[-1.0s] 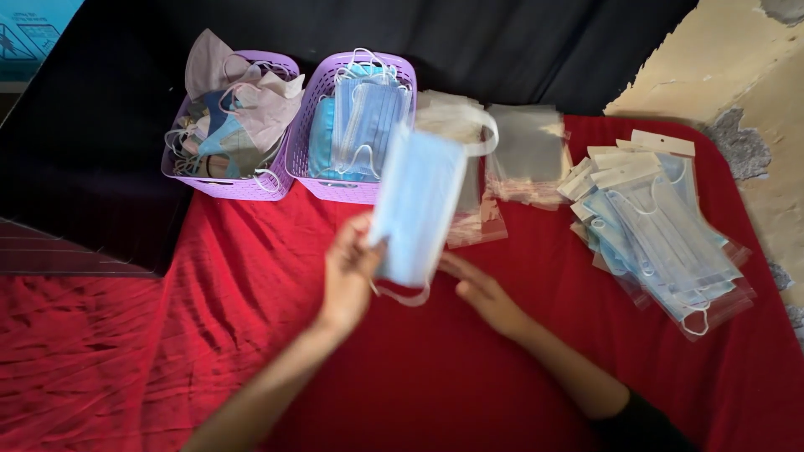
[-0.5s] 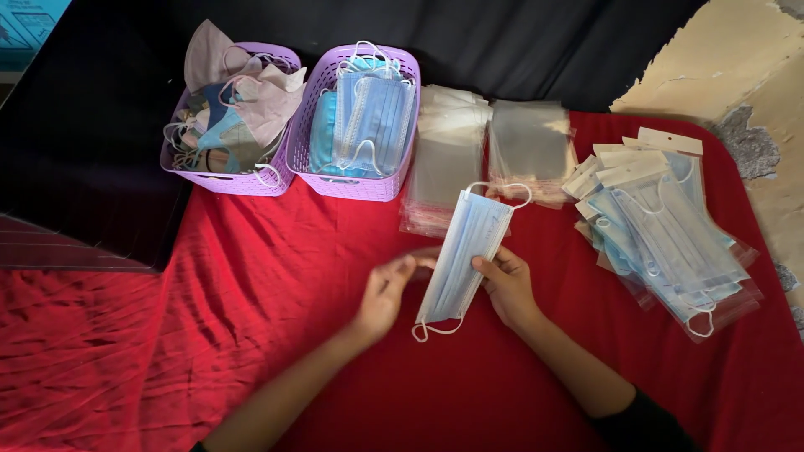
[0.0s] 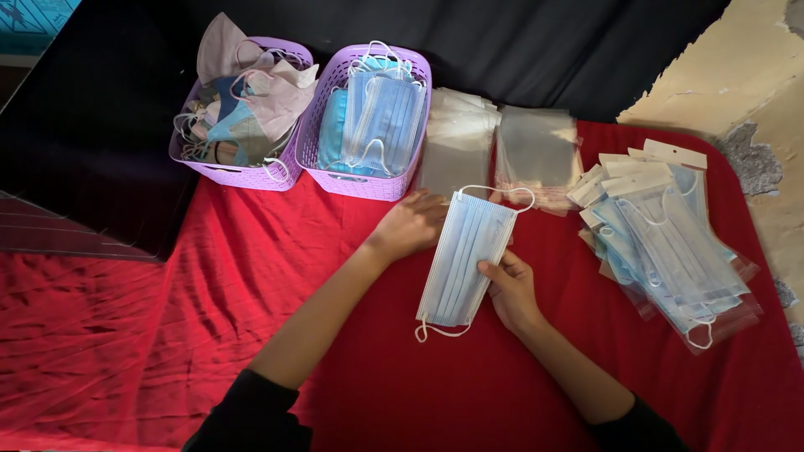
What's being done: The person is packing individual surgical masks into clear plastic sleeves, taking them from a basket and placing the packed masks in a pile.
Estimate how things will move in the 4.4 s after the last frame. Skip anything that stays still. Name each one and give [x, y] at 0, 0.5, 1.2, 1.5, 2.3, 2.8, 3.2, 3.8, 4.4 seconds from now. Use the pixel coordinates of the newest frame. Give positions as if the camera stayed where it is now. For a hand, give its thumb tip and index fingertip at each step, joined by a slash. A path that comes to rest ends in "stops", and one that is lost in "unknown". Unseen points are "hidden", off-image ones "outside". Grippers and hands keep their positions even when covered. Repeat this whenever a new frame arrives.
light blue surgical mask: [466, 260] [473, 261] [470, 260] [469, 261] [470, 266] [486, 268] [492, 289] [480, 319] [471, 291]
clear plastic sleeve with white header: hidden [449, 175] [400, 223] [396, 232] [376, 276] [378, 304] [382, 319] [370, 324] [377, 310]
left hand: [447, 220]/[449, 222] [424, 214]/[432, 209] [380, 201]/[371, 198] [377, 219]/[367, 198] [358, 245]/[368, 218] [409, 264]/[417, 244] [420, 277]/[426, 253] [430, 291]/[442, 269] [437, 277]/[445, 259]
right hand: [478, 260]/[478, 240] [484, 264]/[483, 243] [485, 260]/[481, 239] [483, 261]/[478, 239] [483, 257]/[477, 238] [507, 254]/[502, 236] [501, 272]/[491, 258] [483, 300]/[466, 297] [493, 277]/[489, 250]

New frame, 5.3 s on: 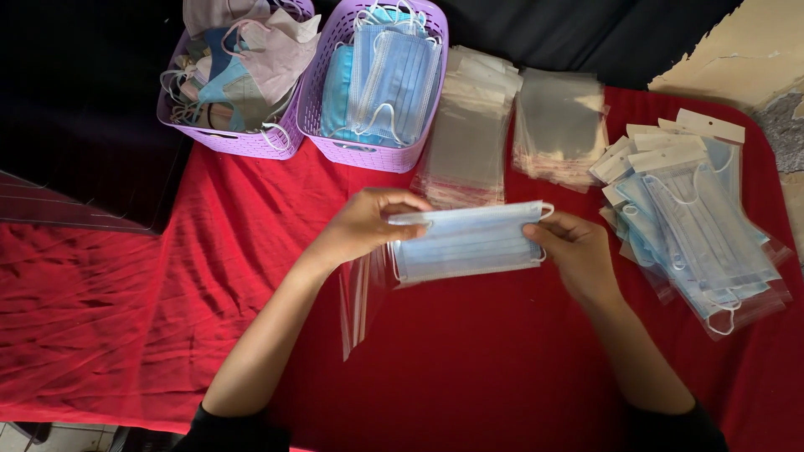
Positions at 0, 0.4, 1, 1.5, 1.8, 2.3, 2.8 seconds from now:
light blue surgical mask: [467, 241] [443, 270] [508, 186] [474, 190] [462, 197] [458, 206] [456, 200]
clear plastic sleeve with white header: [400, 261] [405, 278] [487, 182] [456, 182] [451, 191] [447, 199] [442, 192]
left hand: [428, 231]/[435, 205] [442, 256]/[455, 222] [414, 202]/[424, 214] [444, 210]/[432, 174] [468, 240]/[461, 216] [488, 261]/[490, 240] [439, 223]/[434, 206]
right hand: [525, 228]/[526, 221] [491, 249]/[492, 239] [556, 199]/[555, 203] [534, 221]/[533, 220] [515, 233]/[517, 219] [508, 239]/[507, 228] [515, 238]/[511, 220]

